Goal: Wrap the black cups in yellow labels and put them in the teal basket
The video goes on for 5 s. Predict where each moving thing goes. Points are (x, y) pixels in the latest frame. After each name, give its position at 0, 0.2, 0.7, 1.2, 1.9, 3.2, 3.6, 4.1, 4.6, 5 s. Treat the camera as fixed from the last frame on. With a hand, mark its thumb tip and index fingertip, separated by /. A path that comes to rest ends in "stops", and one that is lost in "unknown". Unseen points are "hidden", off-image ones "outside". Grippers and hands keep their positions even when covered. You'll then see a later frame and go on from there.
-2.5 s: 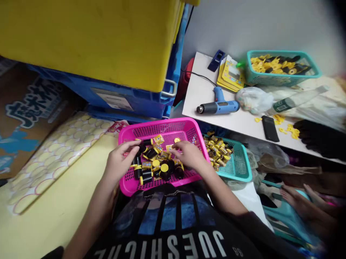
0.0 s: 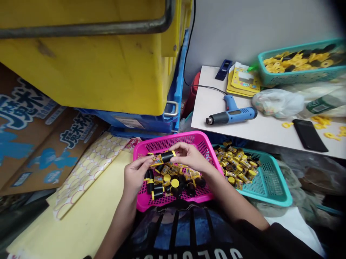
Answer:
yellow label sleeve: (156, 160) (161, 160) (163, 162) (168, 163) hidden hidden hidden hidden hidden hidden
black cup with yellow lid: (168, 155) (169, 156) (167, 161) (172, 163) hidden hidden hidden hidden hidden hidden
yellow label sleeve: hidden hidden hidden hidden (183, 162) (164, 151) (155, 149) (139, 153) (146, 157) (151, 159)
left hand: (152, 159)/(152, 157) (157, 159)/(157, 156) (172, 165)/(167, 156) (174, 167)/(168, 158) (165, 157)/(165, 154) (162, 157)/(158, 152) (155, 152)/(149, 142) (134, 154)/(135, 152) (140, 156)/(143, 153) (146, 156)/(150, 153)
right hand: (169, 162)/(169, 152) (170, 163)/(170, 152) (176, 156)/(165, 154) (181, 157)/(168, 156) (188, 161)/(187, 159) (166, 153)/(168, 157) (156, 148)/(162, 154) (158, 157)/(156, 153) (158, 154)/(159, 146) (161, 156)/(163, 149)

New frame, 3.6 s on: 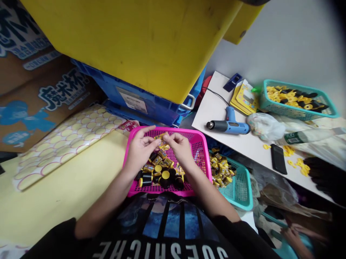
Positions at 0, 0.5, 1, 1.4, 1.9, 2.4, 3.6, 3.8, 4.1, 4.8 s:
yellow label sleeve: (161, 137) (141, 137) (148, 142) (154, 146) (153, 149) (157, 151) (167, 160) (166, 157) (200, 161) hidden
black cup with yellow lid: hidden (154, 144) (163, 140) (166, 144) (162, 148) (162, 150) (170, 161) (169, 158) (202, 162) hidden
left hand: (161, 140)/(155, 128) (137, 137)/(136, 135) (143, 140)/(145, 138) (151, 142)/(153, 140) (163, 154)/(158, 142) (169, 157)/(163, 147) (174, 168)/(172, 157) (172, 161)/(171, 154) (184, 166)/(182, 143) (153, 144)/(155, 142)
right hand: (163, 136)/(166, 144) (155, 146)/(153, 141) (165, 143)/(166, 135) (168, 146)/(169, 139) (163, 157)/(168, 143) (170, 147)/(159, 144) (178, 162)/(169, 150) (180, 165)/(178, 146) (203, 170)/(206, 157) (184, 169)/(183, 166)

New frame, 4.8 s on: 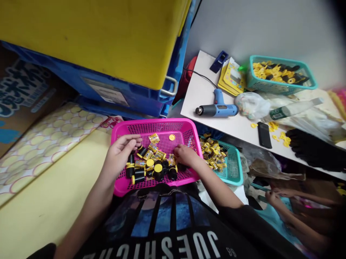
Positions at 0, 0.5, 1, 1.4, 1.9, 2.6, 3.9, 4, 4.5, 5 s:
yellow label sleeve: (172, 160) (173, 159) (163, 144) (156, 136) (133, 136) (118, 136) (141, 145) (144, 146) (145, 149) (147, 160)
black cup with yellow lid: hidden hidden hidden hidden hidden (133, 144) (152, 144) (155, 144) (151, 148) (153, 160)
left hand: (136, 140)/(139, 137) (142, 141)/(143, 138) (163, 148)/(159, 139) (154, 145)/(148, 135) (135, 136)/(129, 127) (110, 135)/(112, 134) (152, 149)/(147, 140) (153, 150)/(149, 140) (156, 154)/(151, 145) (160, 166)/(158, 155)
right hand: (176, 159)/(175, 157) (176, 155)/(175, 156) (174, 146)/(169, 146) (156, 138)/(160, 139) (135, 130)/(141, 138) (140, 155)/(133, 151) (155, 144)/(154, 138) (159, 139)/(150, 137) (158, 145)/(150, 141) (163, 157)/(154, 147)

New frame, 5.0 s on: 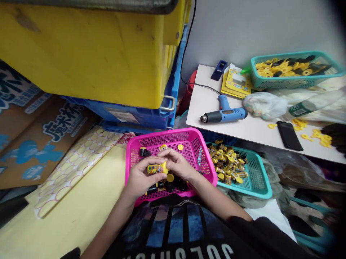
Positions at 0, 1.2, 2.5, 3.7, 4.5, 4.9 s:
yellow label sleeve: hidden (184, 170) (159, 153) (129, 147) (142, 151) (151, 155)
black cup with yellow lid: hidden (143, 153) hidden (145, 153) (154, 145) (161, 149)
left hand: (166, 175)/(164, 164) (139, 154)/(141, 150) (161, 159)/(157, 145) (125, 147)/(123, 145) (139, 151)/(139, 150) (148, 152)/(148, 150)
right hand: (167, 166)/(160, 157) (188, 173)/(187, 169) (163, 160)/(161, 161) (148, 157)/(144, 151) (153, 149)/(151, 140) (165, 148)/(162, 144)

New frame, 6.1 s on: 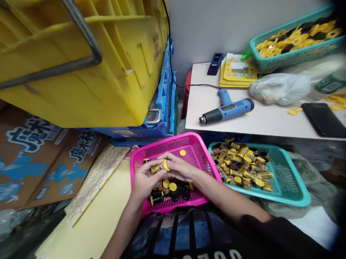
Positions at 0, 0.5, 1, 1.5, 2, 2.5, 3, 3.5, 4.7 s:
yellow label sleeve: (157, 168) (170, 170) hidden hidden hidden hidden hidden hidden hidden
black cup with yellow lid: (162, 167) (174, 169) hidden hidden hidden hidden hidden hidden hidden
black cup with yellow lid: hidden hidden (197, 181) (182, 177) (203, 162) (189, 160) (185, 155) (181, 154) (176, 159)
yellow label sleeve: hidden hidden hidden hidden (182, 167) (174, 158) (172, 161) (169, 156) (168, 160)
left hand: (167, 170)/(163, 162) (180, 171)/(172, 158) (138, 170)/(129, 160) (146, 166)/(146, 161) (183, 166)/(184, 168) (172, 164)/(171, 160) (175, 164)/(175, 139) (167, 156)/(164, 153) (178, 165)/(175, 156)
right hand: (166, 164)/(160, 161) (180, 177)/(173, 164) (212, 171)/(210, 167) (189, 176)/(184, 172) (205, 157)/(200, 157) (177, 159)/(182, 163) (175, 161)/(175, 161) (181, 148)/(178, 148) (179, 158)/(173, 155)

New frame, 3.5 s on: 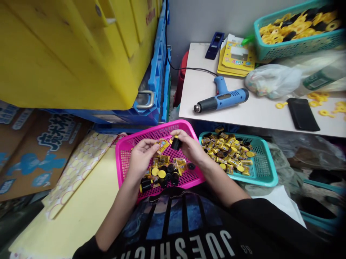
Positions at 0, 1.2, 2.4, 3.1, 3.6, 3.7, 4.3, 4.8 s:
black cup with yellow lid: (176, 143) (170, 149) (175, 161) (233, 158) hidden hidden hidden hidden
yellow label sleeve: (162, 145) (161, 150) (170, 159) (231, 157) hidden hidden hidden hidden
yellow label sleeve: hidden hidden hidden (182, 165) (182, 165) (182, 165) (175, 151) (169, 149)
left hand: (161, 145)/(157, 142) (172, 155)/(169, 145) (179, 165)/(176, 153) (177, 160)/(177, 151) (163, 155)/(163, 152) (160, 154)/(160, 151) (162, 152)/(162, 151) (166, 154)/(160, 145)
right hand: (175, 137)/(173, 137) (174, 148)/(167, 145) (182, 160)/(172, 147) (224, 161)/(226, 150) (181, 158)/(181, 158) (181, 158)/(182, 158) (177, 154)/(173, 153) (170, 154)/(170, 154)

